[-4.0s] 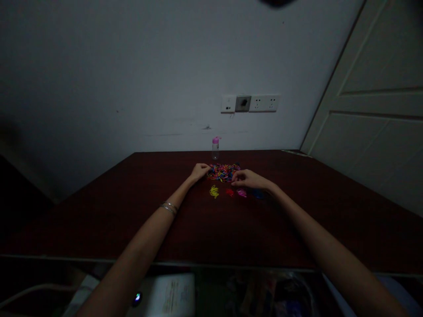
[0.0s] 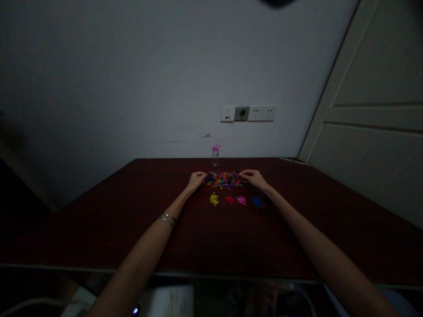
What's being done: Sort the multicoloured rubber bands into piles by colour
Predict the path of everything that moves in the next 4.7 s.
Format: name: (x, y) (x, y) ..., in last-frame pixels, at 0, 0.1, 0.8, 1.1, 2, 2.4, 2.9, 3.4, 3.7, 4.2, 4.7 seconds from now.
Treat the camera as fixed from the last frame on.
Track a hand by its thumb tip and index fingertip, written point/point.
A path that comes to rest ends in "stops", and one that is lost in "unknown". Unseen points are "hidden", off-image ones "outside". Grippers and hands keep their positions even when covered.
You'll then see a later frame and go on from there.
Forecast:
left hand: (206, 175)/(208, 177) (207, 175)/(208, 177) (207, 175)/(208, 178) (207, 175)/(208, 178) (232, 183)/(232, 183) (237, 185)/(238, 185) (237, 180)/(238, 181) (239, 188)/(239, 189) (213, 169)/(212, 175) (200, 167)/(202, 174) (199, 168)/(201, 174)

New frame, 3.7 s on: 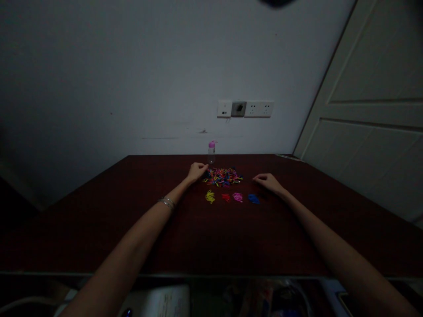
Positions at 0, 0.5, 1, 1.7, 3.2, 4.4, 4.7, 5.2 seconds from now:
red rubber band: hidden hidden hidden hidden (207, 182) (224, 191) hidden hidden
left hand: (209, 165)/(208, 172) (195, 164)/(198, 170) (194, 164)/(197, 171) (192, 163)/(195, 169) (206, 184)/(206, 182) (224, 191)/(222, 191) (212, 173)/(209, 179) (205, 171)/(205, 177)
right hand: (255, 179)/(253, 181) (241, 182)/(239, 181) (220, 186)/(220, 186) (223, 181)/(222, 182) (246, 170)/(245, 172) (239, 182)/(239, 180) stops

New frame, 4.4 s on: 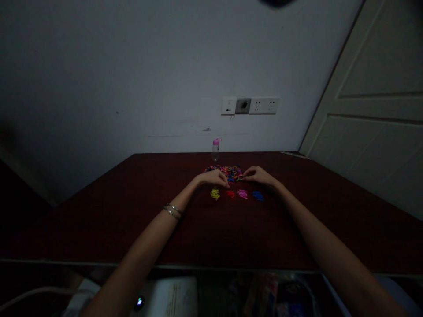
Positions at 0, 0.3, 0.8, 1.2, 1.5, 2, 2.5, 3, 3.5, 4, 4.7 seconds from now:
yellow rubber band: hidden hidden hidden (244, 174) (241, 172) (231, 170) (230, 170) (216, 194) hidden hidden hidden
blue rubber band: hidden hidden hidden hidden hidden (229, 176) (223, 172) (219, 171) (244, 181) (258, 194) hidden
left hand: (229, 188)/(227, 188) (216, 171)/(213, 177) (210, 168)/(209, 174) (210, 168)/(210, 174) (211, 169)/(211, 174) (229, 177)/(228, 175) (225, 173)/(225, 174) (220, 171)/(218, 172) (245, 181)/(242, 182) (256, 193)/(256, 191) (212, 162)/(211, 169)
right hand: (244, 179)/(243, 177) (245, 180)/(243, 178) (244, 177)/(244, 178) (244, 174)/(244, 175) (242, 174)/(242, 173) (233, 171)/(233, 170) (232, 172)/(231, 171) (218, 195)/(216, 195) (250, 163)/(250, 163) (257, 169)/(256, 169) (272, 190)/(266, 195)

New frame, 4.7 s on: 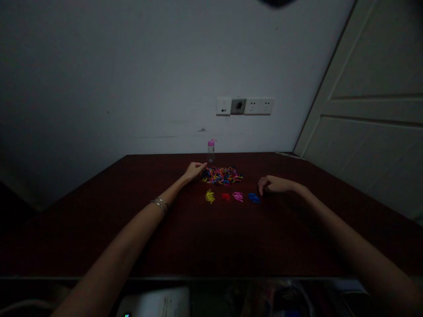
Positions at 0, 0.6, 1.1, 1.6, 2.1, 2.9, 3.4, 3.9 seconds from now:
black rubber band: hidden hidden hidden (241, 178) (243, 173) (266, 188) hidden hidden
left hand: (207, 163)/(206, 171) (192, 161)/(195, 168) (193, 162)/(196, 169) (193, 162)/(196, 169) (193, 160)/(196, 167) (206, 170)/(207, 172) (208, 184)/(209, 184) (208, 183)/(209, 184)
right hand: (268, 191)/(262, 197) (249, 181)/(245, 179) (241, 179)/(240, 179) (243, 177)/(242, 178) (244, 173)/(244, 175) (269, 187)/(267, 190) (257, 179)/(255, 181) (247, 180)/(246, 183)

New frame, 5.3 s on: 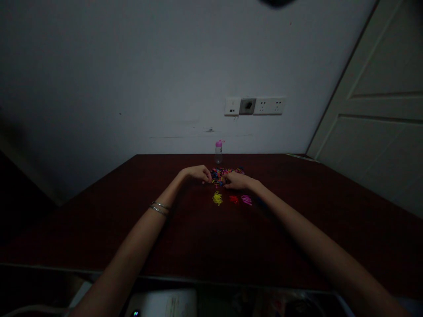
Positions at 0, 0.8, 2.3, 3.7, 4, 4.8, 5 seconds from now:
yellow rubber band: hidden hidden hidden hidden hidden (227, 184) (221, 195)
left hand: (208, 183)/(210, 184) (207, 181)/(208, 183) (213, 184)/(215, 185) (203, 166)/(204, 171) (198, 167)/(199, 172) stops
right hand: (226, 187)/(226, 185) (232, 181)/(231, 182) (265, 186)/(265, 187) (238, 188)/(236, 188) (234, 190)/(235, 189) (229, 186)/(231, 187) (225, 194)/(223, 195)

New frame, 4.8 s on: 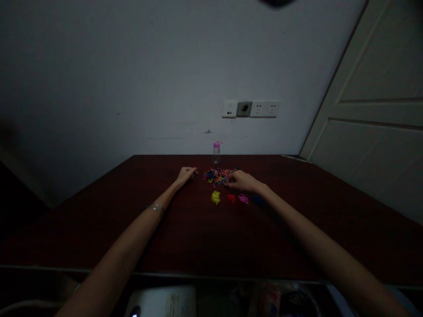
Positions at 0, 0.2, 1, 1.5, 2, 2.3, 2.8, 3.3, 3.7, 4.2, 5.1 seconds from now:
yellow rubber band: (225, 184) (219, 194) hidden hidden hidden hidden hidden hidden hidden hidden hidden
pink rubber band: hidden hidden (203, 178) (205, 179) (242, 191) (243, 195) hidden hidden hidden hidden hidden
left hand: (197, 168)/(197, 175) (197, 168)/(197, 174) (201, 178)/(201, 178) (203, 180)/(203, 180) (238, 190)/(239, 191) (242, 194)/(243, 192) (209, 169)/(209, 170) (205, 170)/(205, 173) (205, 170)/(205, 173) (205, 171)/(205, 173) (209, 174)/(210, 175)
right hand: (227, 185)/(229, 187) (223, 194)/(221, 195) (249, 184)/(249, 186) (252, 183)/(251, 185) (254, 184)/(252, 186) (255, 184)/(253, 186) (253, 181)/(249, 178) (250, 179)/(244, 176) (252, 178)/(247, 175) (270, 185)/(261, 182) (261, 183)/(256, 181)

